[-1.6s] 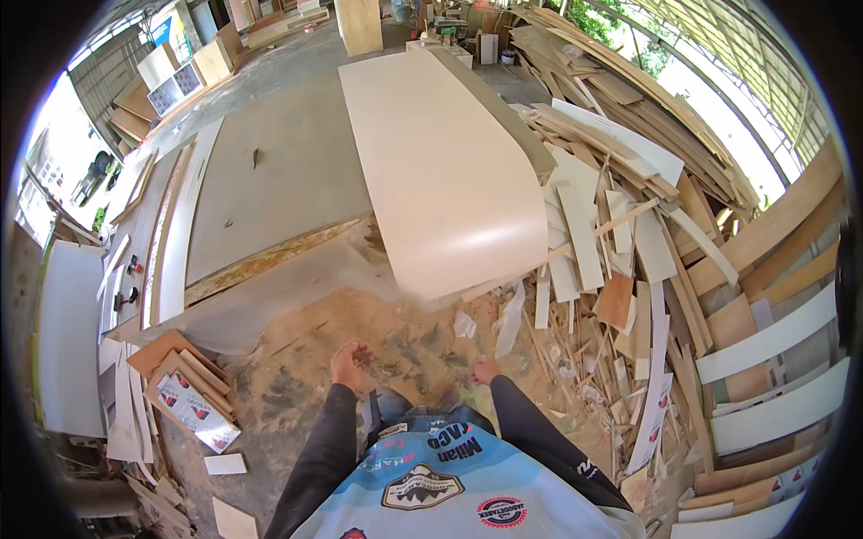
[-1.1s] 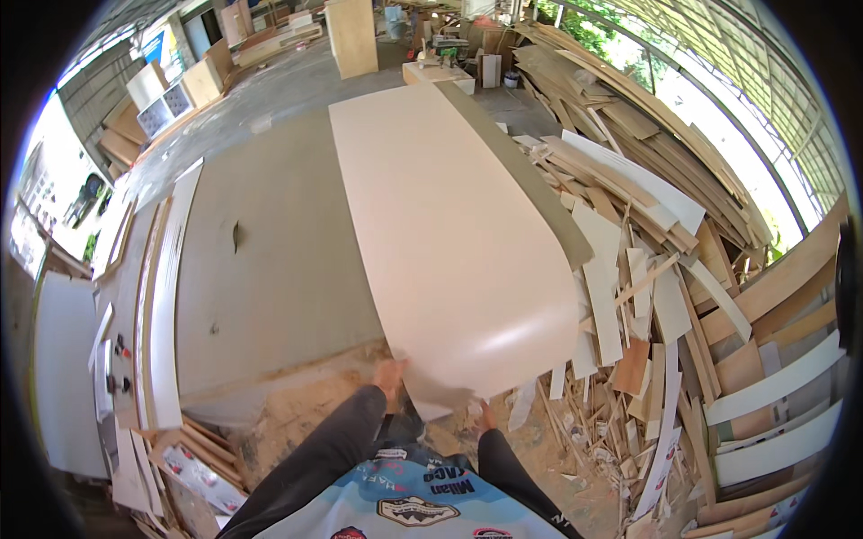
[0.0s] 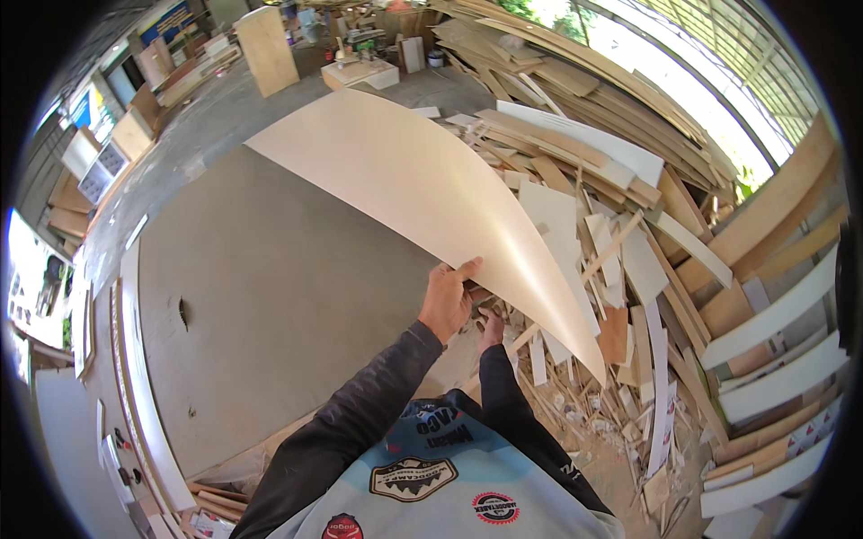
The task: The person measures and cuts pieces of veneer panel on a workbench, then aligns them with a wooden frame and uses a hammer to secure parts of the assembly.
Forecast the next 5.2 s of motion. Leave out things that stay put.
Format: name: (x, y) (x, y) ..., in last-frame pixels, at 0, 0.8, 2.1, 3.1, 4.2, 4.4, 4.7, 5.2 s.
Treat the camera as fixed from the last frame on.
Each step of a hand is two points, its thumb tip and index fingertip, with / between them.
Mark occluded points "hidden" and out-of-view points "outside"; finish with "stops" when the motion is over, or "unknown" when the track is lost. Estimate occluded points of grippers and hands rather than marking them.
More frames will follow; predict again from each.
large cream veneer sheet: (425, 189) (445, 186) (594, 272) (501, 231) (297, 286) (220, 404) (216, 523) (224, 504)
left hand: (477, 260)/(487, 257) (595, 334)/(598, 327) (462, 287)/(440, 274) (337, 243)/(340, 250) (235, 417)/(225, 410) (248, 492)/(234, 486) outside outside/(194, 534)
right hand: (482, 308)/(485, 305) (631, 362)/(620, 335) (778, 423)/(790, 418) (651, 294)/(654, 235) (471, 329)/(401, 291) (442, 402)/(369, 391) (416, 423)/(362, 407) (542, 341)/(550, 307)

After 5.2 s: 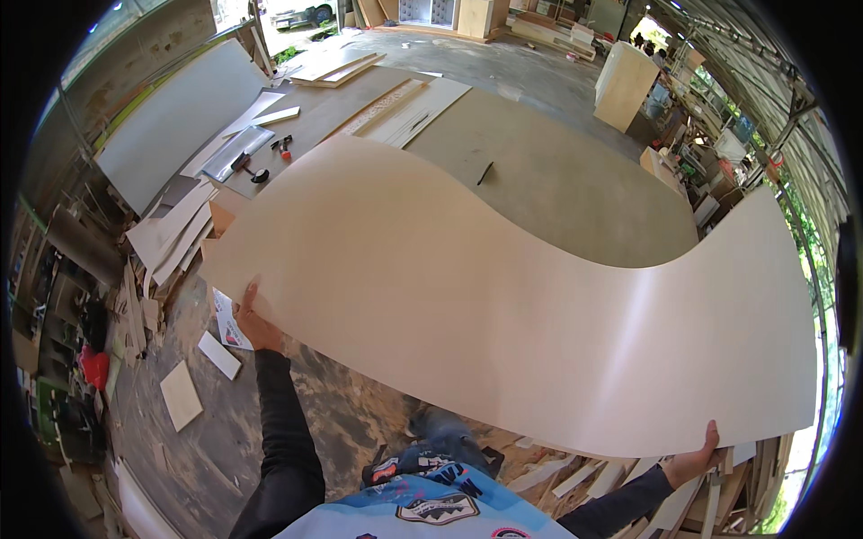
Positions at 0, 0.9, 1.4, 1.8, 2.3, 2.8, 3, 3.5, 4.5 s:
large cream veneer sheet: (506, 330) (449, 299) (438, 287) (448, 291) (435, 277) (448, 282) (448, 279) (442, 257) (474, 280)
left hand: (251, 288)/(251, 279) (264, 282)/(265, 279) (270, 270)/(252, 261) (335, 237)/(329, 210) (341, 222)/(338, 202) unknown
right hand: (717, 427)/(721, 418) (582, 461)/(584, 458) (531, 442)/(536, 440) (514, 430)/(519, 433) (529, 412)/(532, 416) (537, 402)/(544, 410) (534, 395)/(542, 404) (514, 384)/(525, 394) (517, 372)/(535, 392)

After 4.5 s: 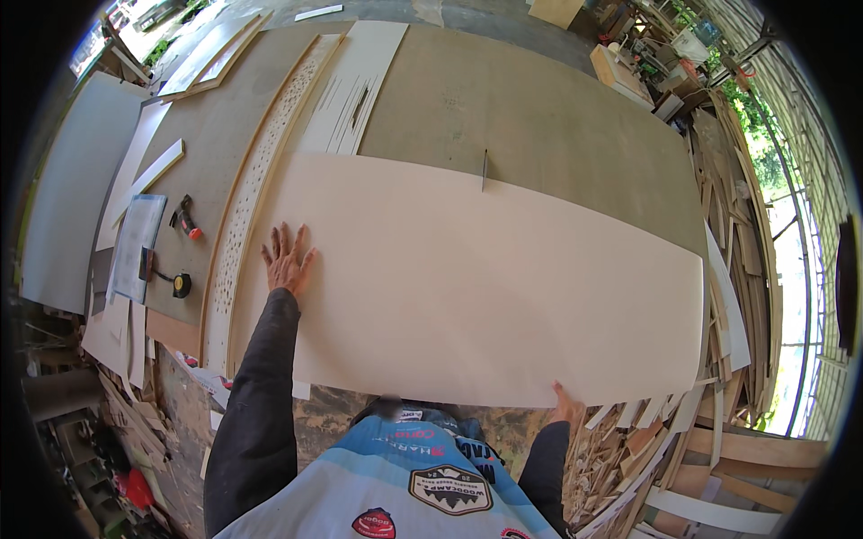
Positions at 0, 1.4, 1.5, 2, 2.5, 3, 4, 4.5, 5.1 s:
large cream veneer sheet: (479, 283) (482, 227) (482, 227) (479, 218) (482, 206) (485, 178) (487, 171) (487, 148) (575, 169)
right hand: (554, 382)/(571, 390) (568, 325)/(581, 346) (569, 323)/(582, 345) (571, 299)/(585, 322) (573, 283)/(587, 307) (574, 265)/(584, 290) (572, 232)/(581, 252) (574, 223)/(584, 240) (574, 212)/(582, 228)

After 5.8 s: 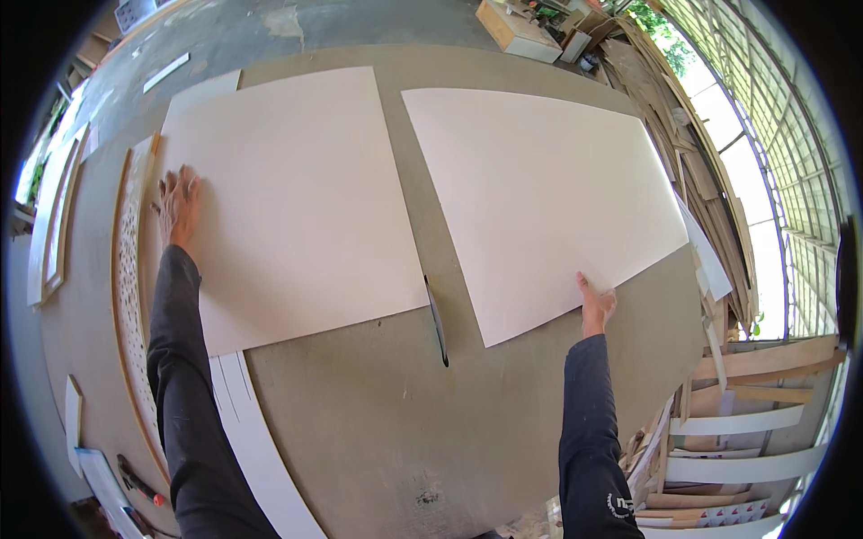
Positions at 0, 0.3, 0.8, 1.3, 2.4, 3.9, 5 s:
large cream veneer sheet: (546, 202) (556, 204) (576, 202) (627, 287) (621, 357) (646, 331) (624, 337)
square cream veneer piece: (297, 209) (290, 200) (267, 193) (176, 238) (107, 429) (100, 432) (100, 432)
left hand: (196, 179)/(179, 166) (163, 220)/(156, 214) (209, 308)/(219, 298) (70, 323)/(68, 297) (96, 489)/(95, 485) (541, 452)/(527, 435) (479, 524)/(468, 516)
right hand: (578, 272)/(604, 280) (577, 275)/(597, 276) (603, 270)/(603, 268) (671, 337)/(668, 328) (620, 425)/(617, 424) (662, 343)/(655, 341) (515, 451)/(514, 446)

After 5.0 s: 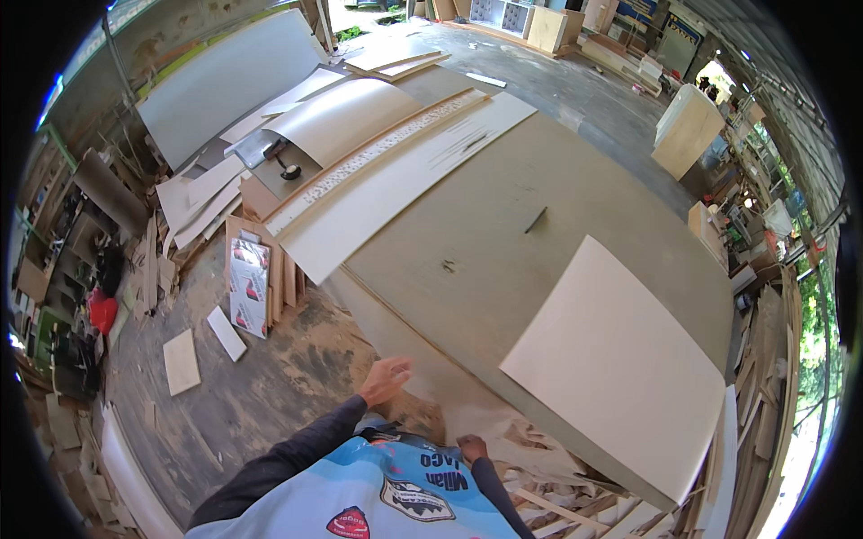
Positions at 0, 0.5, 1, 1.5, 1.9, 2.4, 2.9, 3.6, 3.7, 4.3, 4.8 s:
square cream veneer piece: (344, 117) (344, 117) (344, 117) (344, 117) (344, 117) (337, 101) (187, 117) (150, 399) (158, 435) (156, 499) (142, 535)
left hand: (412, 372)/(413, 361) (300, 300)/(304, 294) (146, 232)/(149, 207) (157, 141)/(160, 136) (284, 140)/(287, 142) (309, 102)/(313, 102) (158, 142)/(163, 136) (142, 436)/(147, 438) (150, 463)/(156, 466) (154, 536)/(159, 534) outside
right hand: (464, 438)/(466, 440) (367, 337)/(372, 338) (321, 221)/(322, 225) (300, 186)/(308, 170) (319, 191)/(333, 180) (327, 218)/(341, 207) (324, 220)/(327, 206) (210, 358)/(219, 379) (200, 379)/(211, 399) (229, 411)/(231, 408) (138, 424)/(142, 425)

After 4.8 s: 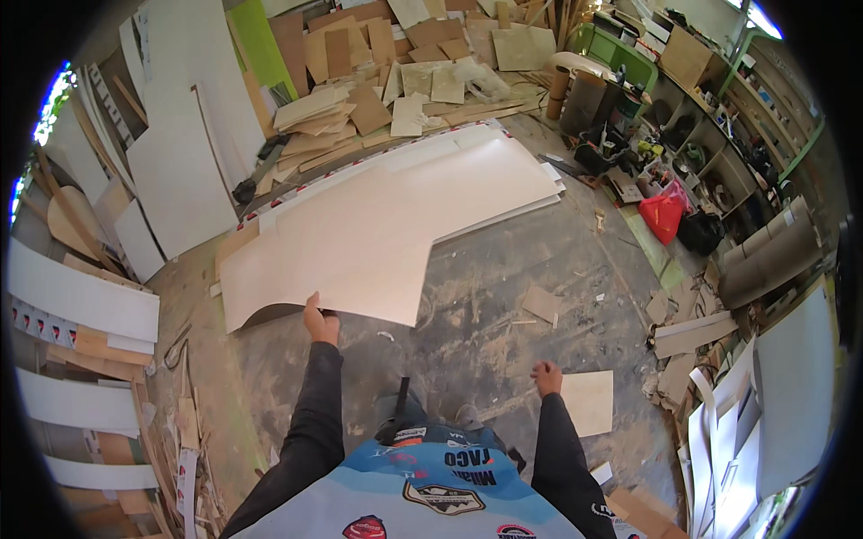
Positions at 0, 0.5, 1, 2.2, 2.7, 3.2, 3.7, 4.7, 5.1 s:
square cream veneer piece: (344, 256) (326, 209) (339, 213) hidden hidden hidden hidden hidden hidden
left hand: (313, 295)/(315, 292) (311, 224)/(315, 222) (378, 310)/(382, 319) (472, 429)/(473, 427) outside outside outside outside outside
right hand: (536, 368)/(533, 371) (488, 408)/(489, 413) (471, 384)/(471, 389) (421, 506)/(416, 503) outside outside outside outside outside

